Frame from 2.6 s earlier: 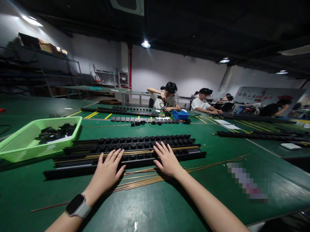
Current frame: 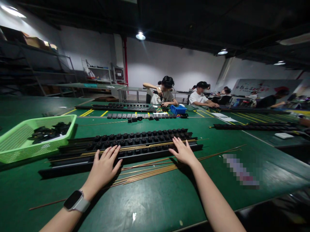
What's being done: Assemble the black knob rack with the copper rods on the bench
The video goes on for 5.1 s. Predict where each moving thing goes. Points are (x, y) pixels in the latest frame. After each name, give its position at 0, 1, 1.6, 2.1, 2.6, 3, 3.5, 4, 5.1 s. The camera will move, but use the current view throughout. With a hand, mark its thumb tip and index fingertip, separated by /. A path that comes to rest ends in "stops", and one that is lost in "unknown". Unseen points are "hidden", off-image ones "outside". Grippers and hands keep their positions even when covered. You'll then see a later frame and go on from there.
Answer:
left hand: (120, 160)/(121, 146) (120, 160)/(121, 146) (121, 160)/(120, 146) (121, 160)/(121, 146) (121, 160)/(121, 146) (121, 160)/(121, 146) (121, 160)/(121, 146) (121, 160)/(121, 146) (109, 154)/(98, 143)
right hand: (170, 149)/(172, 138) (176, 148)/(180, 137) (179, 149)/(185, 135) (171, 151)/(172, 139) (167, 153)/(166, 140) (164, 154)/(162, 140) (158, 154)/(157, 141) (154, 156)/(152, 142) (125, 161)/(124, 148)

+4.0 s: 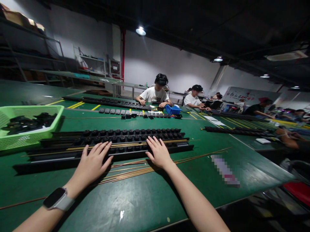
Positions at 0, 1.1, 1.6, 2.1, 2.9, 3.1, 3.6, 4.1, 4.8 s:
left hand: (111, 157)/(112, 142) (99, 150)/(87, 138) (93, 149)/(78, 141) (103, 152)/(98, 140) (108, 153)/(106, 141) (108, 153)/(106, 140) (110, 154)/(110, 141) (112, 156)/(113, 143) (111, 156)/(113, 143)
right hand: (146, 154)/(145, 140) (116, 157)/(116, 144) unknown

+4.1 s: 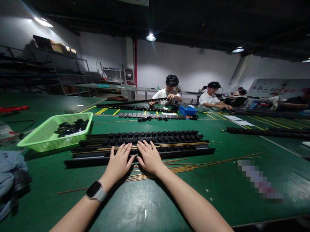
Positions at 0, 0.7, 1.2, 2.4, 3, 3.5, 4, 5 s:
right hand: (137, 158)/(136, 144) (147, 155)/(145, 141) (164, 155)/(162, 141) (168, 152)/(167, 140) (173, 150)/(172, 140) (177, 148)/(176, 139) (180, 147)/(179, 140) (183, 146)/(183, 139)

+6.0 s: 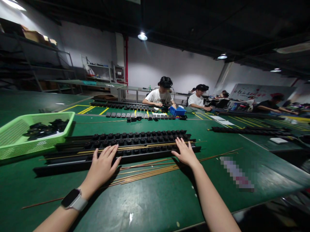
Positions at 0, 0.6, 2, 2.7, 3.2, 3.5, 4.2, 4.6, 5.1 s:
left hand: (119, 158)/(120, 145) (119, 158)/(120, 145) (119, 158)/(120, 146) (119, 158)/(120, 146) (116, 156)/(114, 143) (101, 152)/(89, 143) (115, 157)/(111, 144) (120, 160)/(120, 146) (119, 160)/(120, 146)
right hand: (174, 151)/(175, 139) (186, 154)/(179, 138) (170, 156)/(162, 141) (138, 159)/(132, 144) (128, 159)/(127, 147) unknown

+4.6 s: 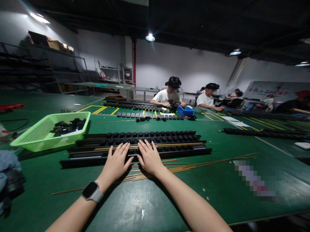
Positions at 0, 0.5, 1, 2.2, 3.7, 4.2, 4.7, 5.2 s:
black knob rack with copper rods: (136, 153) (136, 153) (136, 153) (136, 153) (136, 153) (139, 153) (140, 157) (142, 159)
left hand: (132, 157)/(132, 144) (131, 157)/(131, 144) (131, 157)/(131, 144) (131, 156)/(131, 143) (131, 156)/(131, 143) (138, 154)/(136, 142) (138, 159)/(136, 147) (135, 162)/(137, 151)
right hand: (137, 157)/(136, 144) (139, 158)/(138, 144) (163, 152)/(161, 139) (176, 149)/(175, 140) (180, 146)/(179, 136) (168, 154)/(168, 143) (169, 158)/(170, 147) (174, 161)/(170, 150)

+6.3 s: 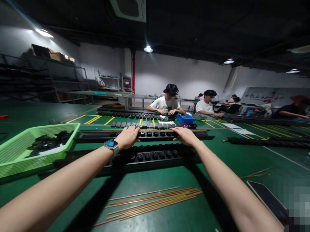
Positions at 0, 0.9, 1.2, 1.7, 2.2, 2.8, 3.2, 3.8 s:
black knob rack with copper rods: (147, 135) (143, 141) (144, 141) (144, 143) (144, 146) stops
left hand: (140, 140)/(140, 130) (137, 146)/(137, 139) (141, 141)/(138, 138) (141, 140)/(138, 141) (142, 145)/(137, 144) (140, 143)/(139, 141) (142, 149)/(144, 145) (145, 197)/(145, 197)
right hand: (174, 140)/(170, 129) (164, 144)/(161, 137) (161, 138)/(160, 138) (160, 142)/(159, 140) (161, 144)/(160, 143) (163, 143)/(161, 139) (166, 145)/(162, 144) (158, 195)/(160, 194)

